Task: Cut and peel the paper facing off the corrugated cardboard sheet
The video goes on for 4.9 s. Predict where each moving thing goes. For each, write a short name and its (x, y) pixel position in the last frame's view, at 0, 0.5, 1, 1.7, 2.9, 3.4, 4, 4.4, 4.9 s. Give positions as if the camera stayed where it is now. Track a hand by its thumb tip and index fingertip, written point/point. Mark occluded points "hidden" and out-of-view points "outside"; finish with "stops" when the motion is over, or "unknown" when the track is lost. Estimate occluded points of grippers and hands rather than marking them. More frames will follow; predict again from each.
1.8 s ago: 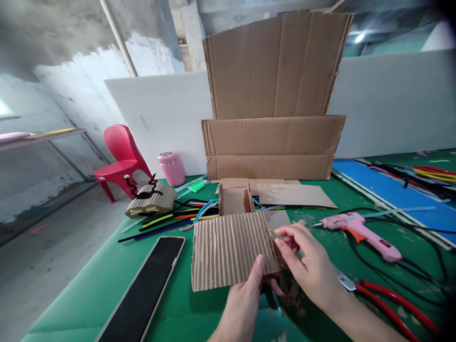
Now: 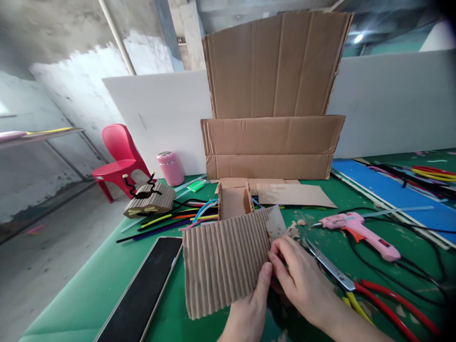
corrugated cardboard sheet: (237, 260) (248, 251) (246, 253) (248, 260) (214, 245) (249, 248) (253, 251) (256, 249) (248, 255)
left hand: (269, 268)/(268, 260) (266, 259)/(283, 271) unknown
right hand: (275, 254)/(275, 263) (283, 241)/(278, 235) (284, 235)/(285, 244) (278, 239)/(279, 247) (287, 238)/(284, 224) (278, 245)/(287, 251) (284, 246)/(291, 260) (301, 228)/(306, 244) (277, 243)/(282, 251)

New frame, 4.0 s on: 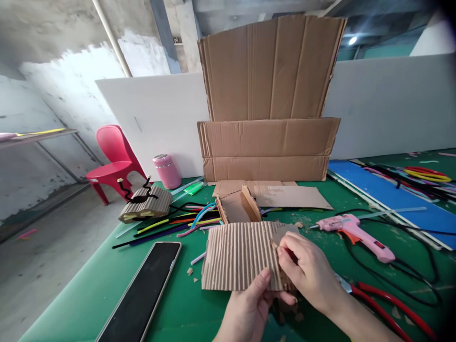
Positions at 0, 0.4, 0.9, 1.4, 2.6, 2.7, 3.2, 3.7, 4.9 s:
corrugated cardboard sheet: (251, 256) (254, 254) (245, 259) (253, 253) (239, 260) (242, 258) (240, 264) (239, 259) (241, 260)
left hand: (269, 270)/(282, 266) (264, 265)/(274, 264) (272, 272)/(275, 265) (268, 267)/(273, 265) (270, 272)/(274, 276) (268, 268)/(273, 270) (273, 280)/(272, 276) unknown
right hand: (282, 250)/(288, 264) (299, 232)/(304, 248) (275, 247)/(280, 255) (296, 227)/(299, 242) (275, 239)/(276, 248) (286, 232)/(283, 230) (271, 238)/(269, 237) (278, 233)/(279, 242) (278, 228)/(277, 237)

